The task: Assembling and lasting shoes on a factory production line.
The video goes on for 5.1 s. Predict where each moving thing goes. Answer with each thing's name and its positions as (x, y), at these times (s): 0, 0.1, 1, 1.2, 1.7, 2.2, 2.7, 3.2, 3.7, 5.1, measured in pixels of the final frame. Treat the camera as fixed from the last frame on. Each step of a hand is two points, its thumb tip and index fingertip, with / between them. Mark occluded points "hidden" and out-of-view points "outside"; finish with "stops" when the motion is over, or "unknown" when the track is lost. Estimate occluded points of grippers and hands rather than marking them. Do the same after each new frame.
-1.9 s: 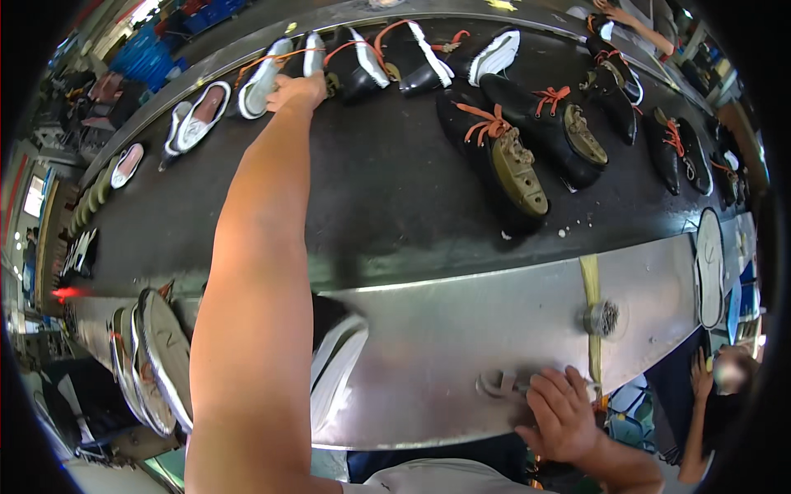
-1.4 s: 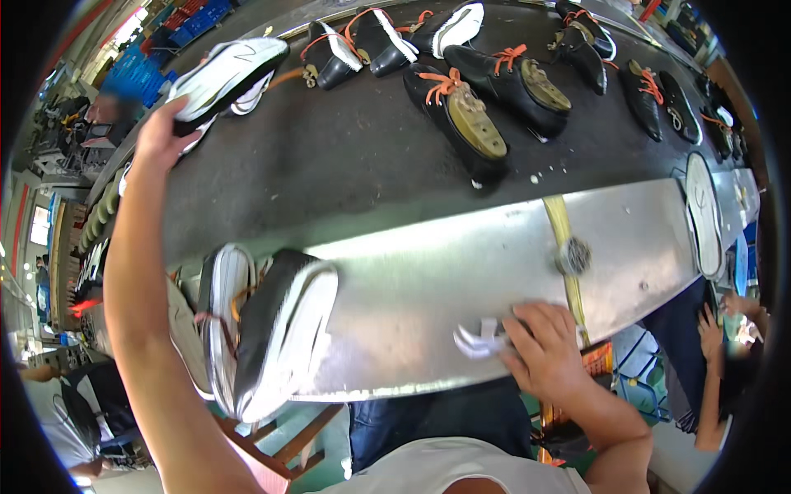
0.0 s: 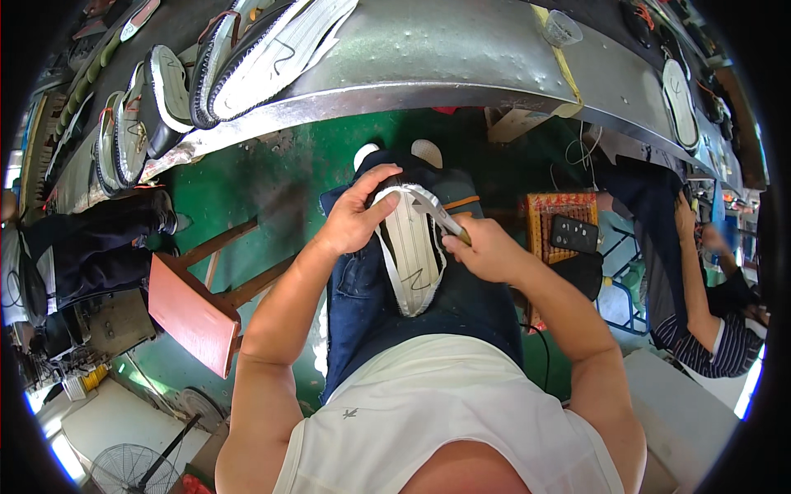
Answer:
lasting pliers with yellowish handles: (442, 219) (439, 221) (468, 267) (479, 252) (456, 268) (453, 259) (471, 247) (453, 245) (474, 263) (510, 264)
black shoe with orange laces on a last: (409, 249) (411, 248) (425, 252) (432, 257) (444, 260) (439, 246) (445, 251) (441, 245) (448, 250) (458, 272)
left hand: (396, 201)/(400, 175) (397, 203)/(400, 174) (399, 277)/(394, 228) (409, 278)/(416, 225) (418, 279)/(411, 236) (406, 245)/(401, 228) (427, 263)/(432, 230) (422, 258)/(408, 214) (431, 267)/(448, 234) (456, 271)/(447, 164)
right hand: (446, 244)/(446, 239) (447, 247)/(451, 236) (448, 275)/(447, 262) (469, 275)/(469, 269) (480, 282)/(481, 267) (479, 277)/(476, 260) (479, 266)/(486, 259) (488, 248)/(486, 237) (488, 282)/(488, 271) (511, 291)/(503, 272)

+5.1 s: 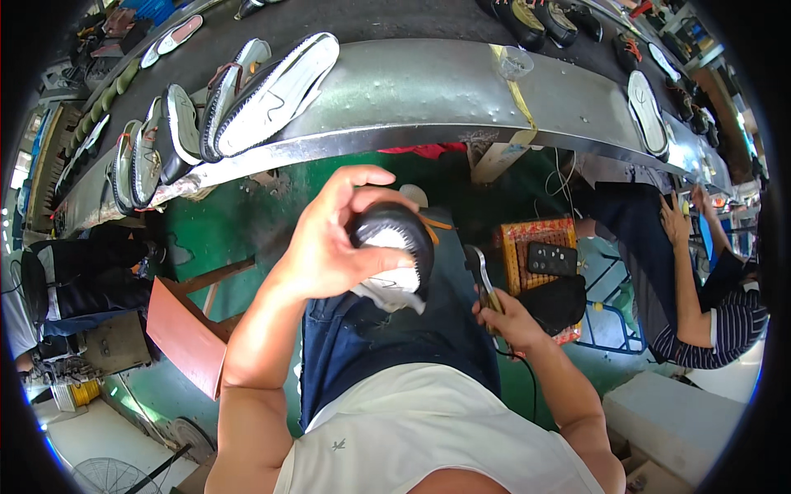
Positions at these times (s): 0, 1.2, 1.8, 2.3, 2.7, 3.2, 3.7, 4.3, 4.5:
lasting pliers with yellowish handles: (484, 284) (440, 278) (458, 263) (429, 256) (436, 314) (441, 330) (431, 310) (449, 95) (445, 93)
black shoe with orange laces on a last: (391, 253) (417, 269) (413, 269) (414, 271) (412, 274) (419, 277) (418, 271) (390, 268) (397, 266)
left hand: (406, 269)/(391, 176) (407, 275)/(389, 241) (403, 271)/(411, 242) (407, 275)/(383, 239) (413, 272)/(400, 239) (412, 293)/(394, 256) (415, 321)/(388, 264) (359, 238)/(396, 242) (367, 235)/(383, 245)
right hand: (483, 308)/(476, 291) (453, 301)/(453, 284) (452, 278)/(448, 288) (435, 276)/(445, 279) (457, 332)/(460, 321) (454, 346)/(457, 338) (443, 324)/(453, 320) (459, 133)/(475, 119) (431, 274)/(440, 287)

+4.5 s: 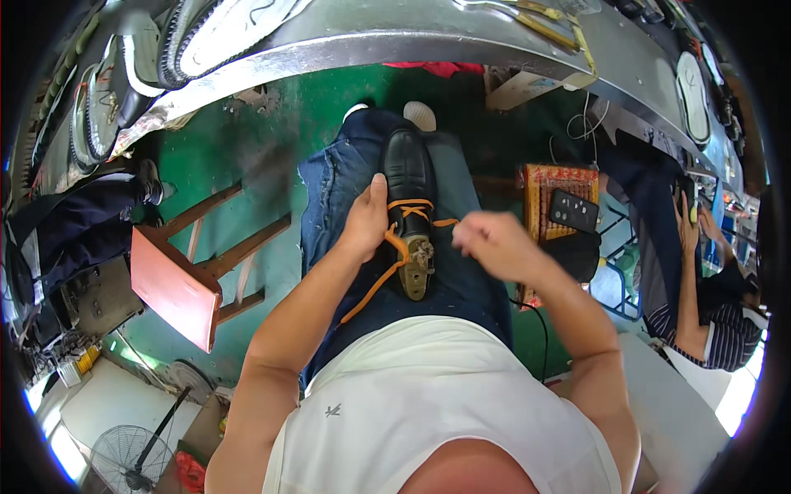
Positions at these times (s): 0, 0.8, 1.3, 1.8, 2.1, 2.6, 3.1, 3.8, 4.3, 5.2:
black shoe with orange laces on a last: (410, 212) (405, 205) (411, 205) (411, 207) (409, 202) (410, 205) (413, 209) (406, 192) outside outside
left hand: (377, 175)/(394, 185) (380, 186)/(386, 178) (406, 189)/(417, 196) (395, 193)/(403, 178) (358, 205)/(362, 219) (399, 213)/(408, 213) (408, 208)/(409, 201) (402, 244)/(381, 174) unknown
right hand: (457, 232)/(463, 245) (454, 173)/(441, 172) (431, 221)/(428, 205) (419, 189)/(414, 197) (472, 166)/(464, 175) (415, 220)/(419, 227) (424, 218)/(428, 228) outside outside unknown

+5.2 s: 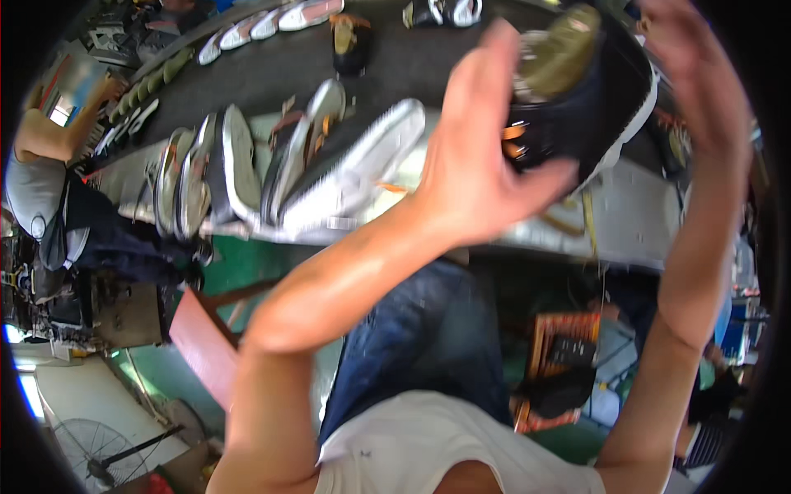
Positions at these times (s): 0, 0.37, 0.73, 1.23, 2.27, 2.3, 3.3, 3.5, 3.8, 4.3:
lasting pliers with yellowish handles: (559, 217) (559, 217) (559, 217) (559, 217) (525, 208) (528, 225) (455, 342) (474, 333) (476, 314) (465, 353)
black shoe with orange laces on a last: (578, 99) (561, 262) (575, 222) (573, 218) (424, 355) (426, 355) (426, 358) (427, 356) stops
left hand: (531, 164)/(477, 30) (545, 195)/(515, 140) (545, 239)/(534, 195) (599, 233)/(568, 185) (418, 321)/(415, 289) (419, 323)/(417, 291) (426, 322)/(434, 302) (427, 316)/(434, 297) (414, 327)/(415, 310) (414, 366)/(426, 331)

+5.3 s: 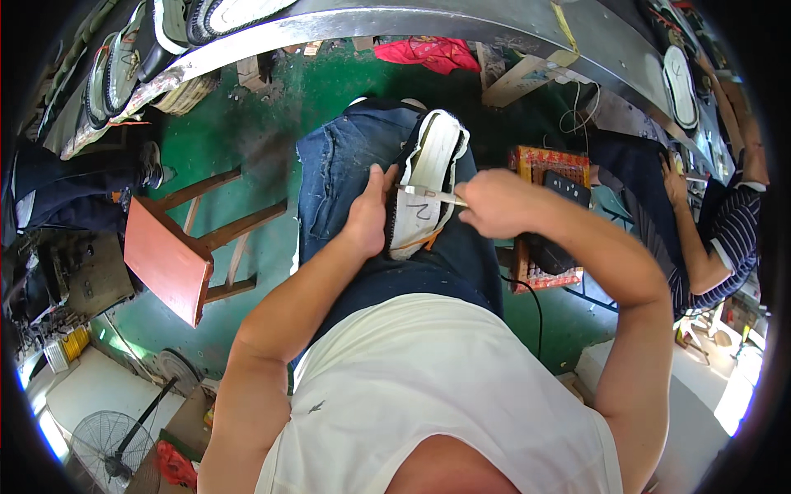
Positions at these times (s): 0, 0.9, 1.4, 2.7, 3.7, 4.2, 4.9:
lasting pliers with yellowish handles: (442, 196) (463, 159) (445, 168) (452, 208) (451, 196) (457, 210) (470, 186)
left hand: (387, 169)/(407, 170) (409, 181)/(416, 146) (403, 205)/(382, 171) (322, 126)/(287, 110) (431, 159)/(426, 151) (439, 162)/(427, 155) (441, 175)/(426, 161)
right hand: (472, 223)/(475, 210) (470, 180)/(473, 183) (452, 188)/(459, 188) (465, 233)/(473, 232) (457, 218)/(467, 221) (467, 215)/(452, 225) (478, 206)/(484, 217)

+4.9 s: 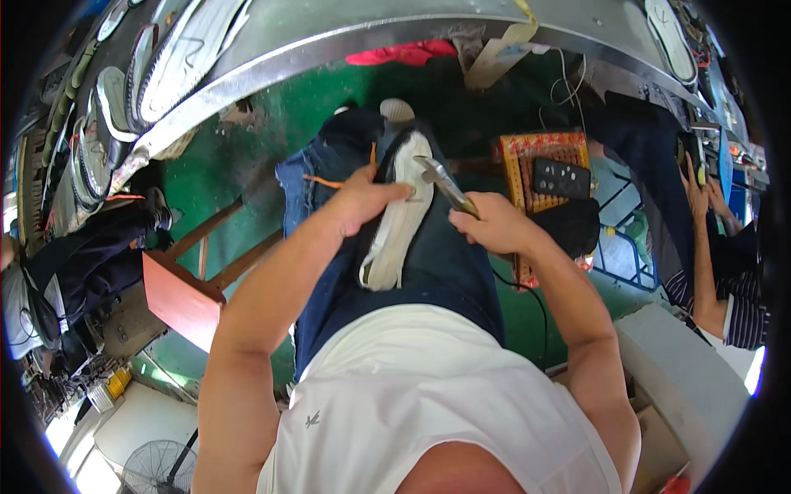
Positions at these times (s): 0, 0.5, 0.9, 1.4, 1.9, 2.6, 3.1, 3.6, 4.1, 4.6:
lasting pliers with yellowish handles: (450, 190) (418, 228) (445, 250) (423, 268) (426, 225) (454, 174) outside outside stops
black shoe with orange laces on a last: (399, 210) (399, 207) (406, 215) (400, 214) (405, 210) (398, 199) (363, 196) (374, 206) (361, 193) (362, 190)
left hand: (411, 190)/(398, 173) (409, 183)/(401, 171) (412, 218)/(393, 170) (406, 215)/(387, 170) (397, 249)/(363, 201) (413, 235)/(351, 181) (314, 179)/(368, 184) (359, 183)/(351, 208) (371, 189)/(379, 193) (349, 193)/(343, 183)
right hand: (454, 217)/(465, 225) (450, 242)/(450, 226) (454, 274)/(459, 267) (449, 282)/(451, 272) (431, 266)/(445, 262) (452, 185)/(460, 205) (410, 10)/outside (409, 211)/(411, 234) (363, 190)/(360, 171) (380, 173)/(377, 183)

